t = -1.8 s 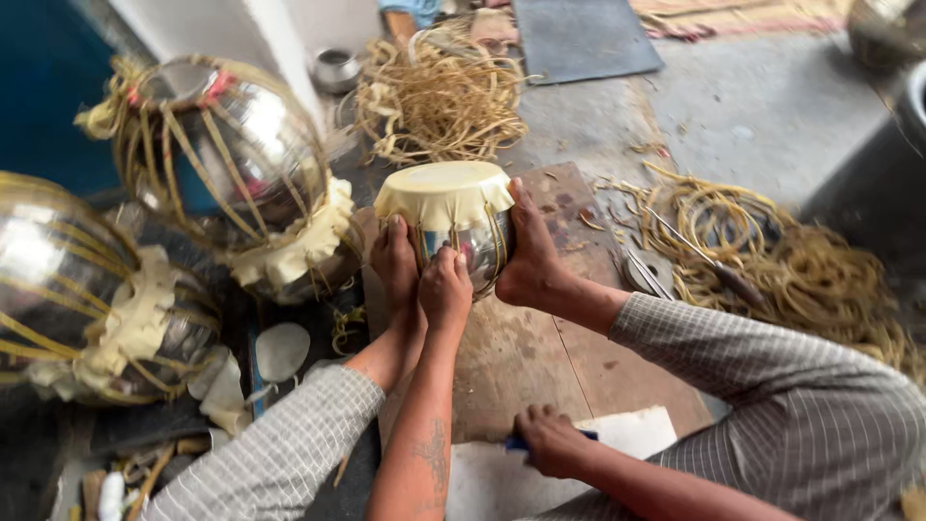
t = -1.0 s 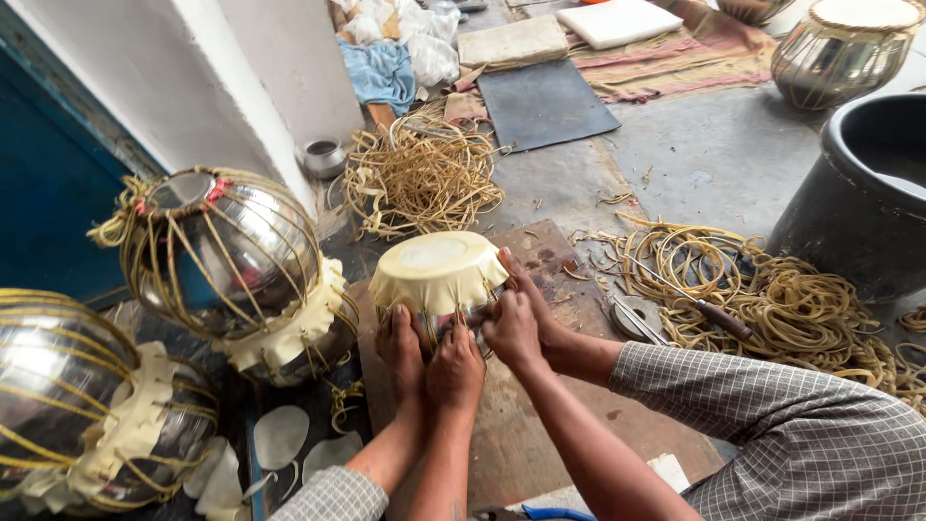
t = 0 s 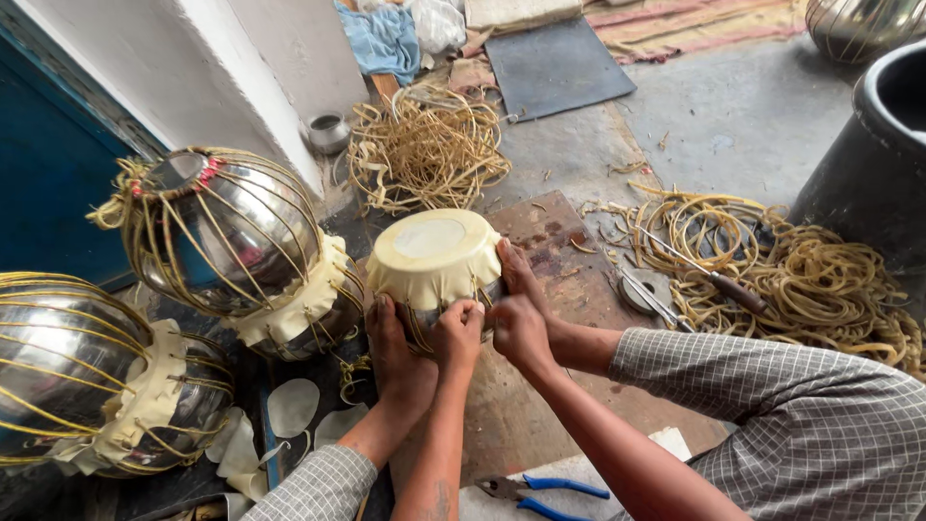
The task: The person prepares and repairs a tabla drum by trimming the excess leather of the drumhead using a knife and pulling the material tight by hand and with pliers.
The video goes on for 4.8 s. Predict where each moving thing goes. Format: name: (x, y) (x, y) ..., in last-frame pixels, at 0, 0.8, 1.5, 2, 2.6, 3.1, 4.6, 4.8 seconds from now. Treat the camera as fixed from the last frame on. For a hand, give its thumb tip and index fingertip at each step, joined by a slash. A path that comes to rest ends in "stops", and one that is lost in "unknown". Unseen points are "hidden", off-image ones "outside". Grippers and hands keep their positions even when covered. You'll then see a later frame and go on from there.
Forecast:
small steel tabla drum with cream leather head: (437, 271) (428, 268) (426, 276) (426, 278) (411, 275) (406, 271) (422, 269) (424, 263)
blue-handled pliers: (532, 493) (532, 493) (505, 359) (455, 305) (446, 279) (464, 298) (528, 509) (528, 509)
left hand: (479, 303)/(476, 305) (481, 298)/(475, 303) (437, 293)/(445, 301) (447, 297)/(454, 306) (340, 264)/(362, 258) (426, 306)/(352, 258) (399, 303)/(364, 276) (399, 302)/(359, 278)
right hand: (491, 317)/(494, 309) (507, 403)/(507, 386) (509, 383)/(507, 356) (481, 330)/(473, 293) (460, 297)/(464, 296) (477, 314)/(486, 309) (474, 296)/(480, 301) (471, 337)/(472, 325)

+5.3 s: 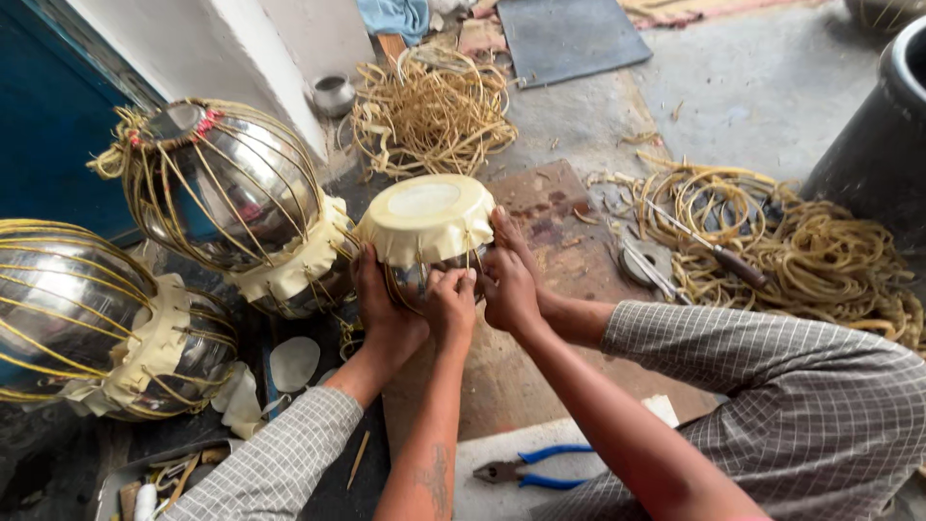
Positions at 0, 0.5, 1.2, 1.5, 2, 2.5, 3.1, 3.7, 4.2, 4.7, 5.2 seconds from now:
blue-handled pliers: (527, 467) (527, 467) (509, 432) (512, 327) (475, 265) (469, 259) (470, 250) (552, 463) (558, 474) stops
left hand: (403, 261)/(389, 250) (359, 252)/(388, 239) (360, 254)/(390, 258) (375, 247)/(409, 246) (418, 264)/(407, 245) (407, 254)/(394, 238) (423, 265)/(374, 219) (419, 268)/(368, 227) (428, 274)/(381, 232) (447, 279)/(390, 237) (429, 270)/(387, 237)
right hand: (481, 275)/(488, 265) (467, 289)/(470, 278) (521, 448)/(522, 444) (504, 348)/(504, 330) (484, 282)/(484, 259) (460, 276)/(455, 238) (479, 272)/(483, 271) (567, 483)/(547, 447) (432, 217)/(435, 190) (485, 266)/(496, 254) (467, 305)/(471, 297)

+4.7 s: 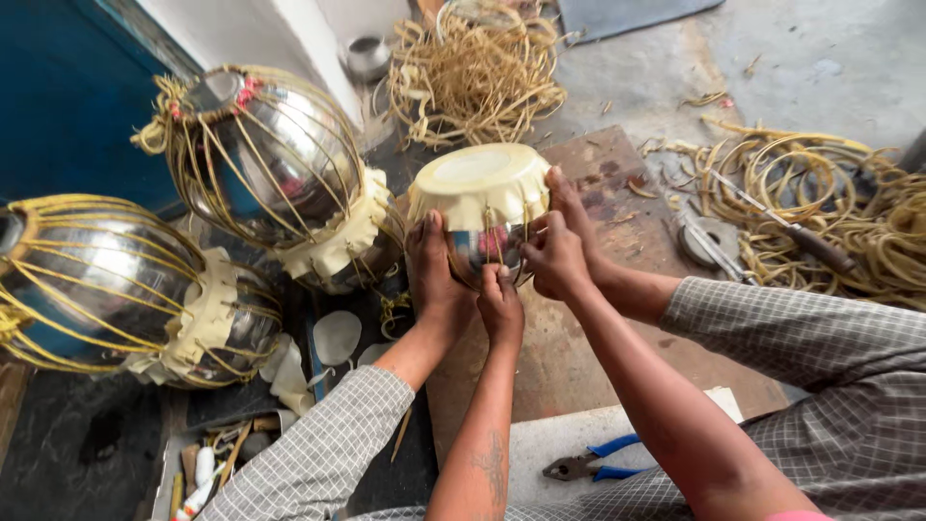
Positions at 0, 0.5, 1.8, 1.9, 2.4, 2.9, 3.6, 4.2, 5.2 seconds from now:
small steel tabla drum with cream leather head: (482, 211) (484, 200) (479, 200) (472, 190) (473, 197) (473, 217) (477, 211) (480, 206) (483, 200)
blue-handled pliers: (596, 463) (596, 463) (596, 463) (596, 463) (609, 455) (594, 317) (520, 248) (523, 236) (592, 401)
left hand: (489, 260)/(431, 215) (469, 248)/(426, 213) (486, 218)/(491, 223) (506, 222)/(511, 228) (502, 230)/(502, 238) (483, 233)/(492, 243) (499, 239)/(501, 250) (484, 242)/(430, 191) (489, 242)/(432, 195)
right hand: (526, 244)/(539, 231) (506, 284)/(510, 276) (517, 279)/(522, 268) (528, 273)/(519, 264) (598, 468)/(586, 440) (572, 330)/(569, 301) (523, 266)/(522, 221) (528, 256)/(534, 249) (510, 211)/(516, 183)

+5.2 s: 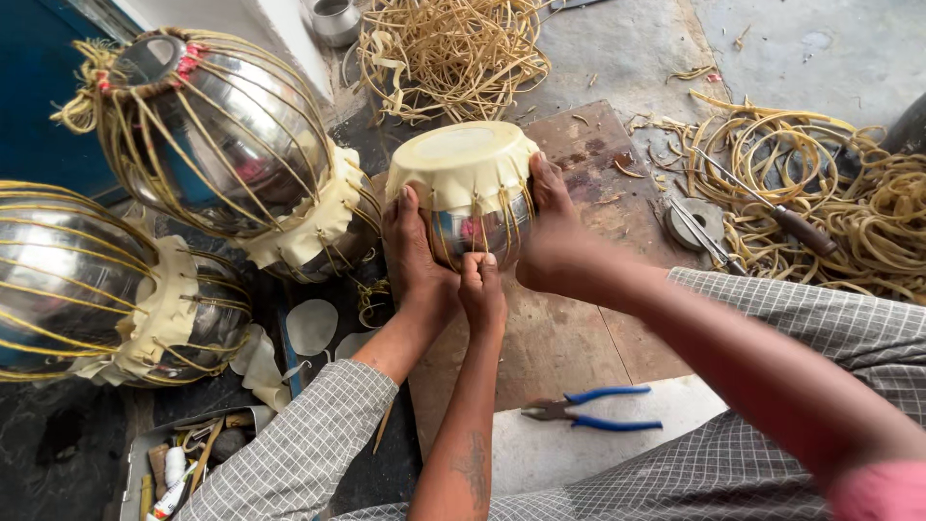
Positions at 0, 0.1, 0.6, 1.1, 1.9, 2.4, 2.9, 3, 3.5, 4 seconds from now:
small steel tabla drum with cream leather head: (464, 195) (462, 195) (466, 189) (475, 198) (471, 190) (456, 195) (495, 213) (481, 219) (460, 210) (466, 215)
blue-handled pliers: (579, 411) (579, 411) (579, 411) (579, 411) (579, 411) (579, 411) (582, 399) (581, 399) (591, 393) (554, 320)
left hand: (472, 241)/(408, 190) (470, 241)/(412, 194) (471, 229)/(409, 181) (417, 213)/(422, 200) (508, 239)/(495, 247) (498, 231)/(500, 238) (498, 265)/(427, 216) (494, 271)/(406, 212) (421, 219)/(462, 236) (441, 227)/(435, 219)
right hand: (494, 204)/(501, 172) (481, 107)/(483, 91) (507, 226)/(517, 211) (507, 249)/(514, 247) (504, 248)/(508, 236) (506, 291)/(504, 278) (594, 396)/(581, 391) (588, 392)/(576, 391) (559, 360)/(538, 339) (555, 314)/(546, 299)

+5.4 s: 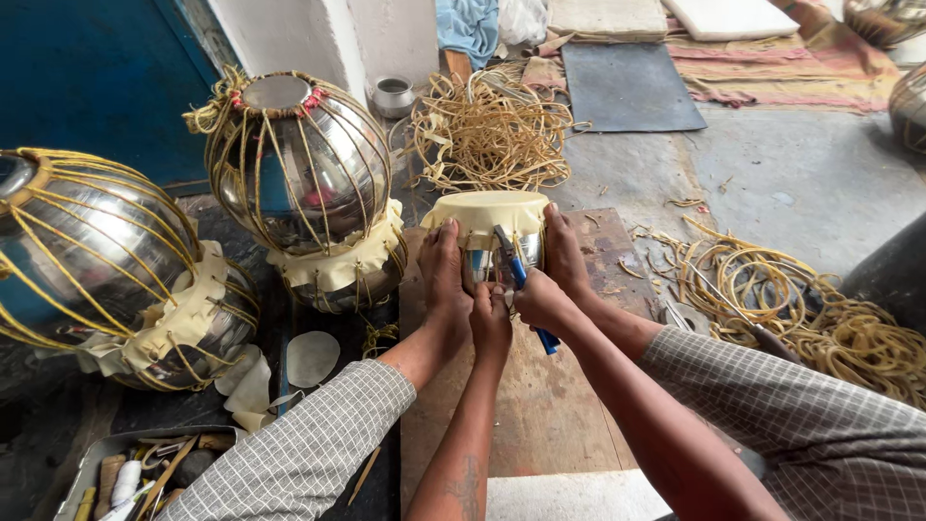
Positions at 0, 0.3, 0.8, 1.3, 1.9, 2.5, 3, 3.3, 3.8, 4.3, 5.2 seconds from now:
small steel tabla drum with cream leather head: (489, 242) (489, 242) (490, 253) (486, 256) (490, 251) (488, 250) (485, 249) (482, 242) (493, 247) (521, 238) (501, 245)
blue-handled pliers: (519, 275) (518, 278) outside outside outside outside outside outside outside (589, 505) (571, 339)
left hand: (481, 270)/(454, 222) (493, 279)/(452, 225) (449, 246)/(452, 244) (453, 240)/(463, 247) (455, 256)/(458, 252) (450, 263)/(451, 257) (521, 296)/(510, 294) (512, 297)/(504, 305) (498, 275)/(495, 284) (521, 269)/(479, 228) (504, 302)/(451, 244)
right hand: (516, 295)/(520, 296) (513, 293)/(526, 290) (530, 345)/(541, 326) (514, 228)/(527, 207) (513, 284)/(520, 276) (517, 315)/(516, 323) (514, 334)/(511, 328) (516, 278)/(522, 269) (535, 355)/(526, 326) outside/(540, 507) (541, 361)/(545, 335)

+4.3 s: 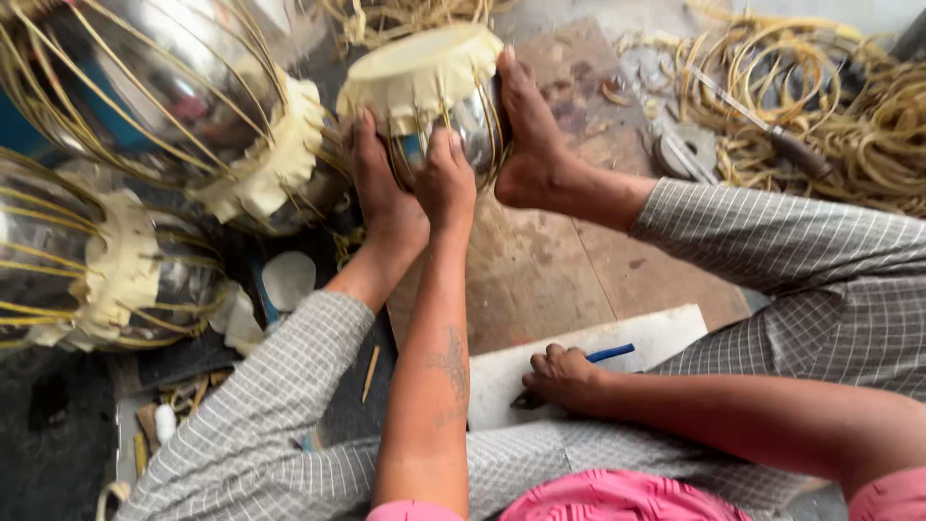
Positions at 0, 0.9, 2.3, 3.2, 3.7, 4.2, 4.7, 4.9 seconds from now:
small steel tabla drum with cream leather head: (427, 107) (408, 123) (412, 103) (408, 114) (411, 123) (422, 95) (413, 98) (421, 97)
blue-handled pliers: (567, 376) (496, 221) (442, 127) (552, 380) stops
left hand: (438, 147)/(370, 108) (434, 191)/(342, 136) (426, 147)/(354, 83) (421, 175)/(364, 124) (362, 147)/(371, 139) (414, 138)/(417, 147) (433, 149)/(424, 153) (360, 135)/(380, 133)
right hand: (558, 397)/(539, 377) (503, 244)/(507, 214) (463, 167)/(479, 162) (476, 169)/(486, 153) (455, 170)/(474, 162) (479, 197)/(479, 189) (459, 149)/(463, 136) (469, 146)/(477, 133)

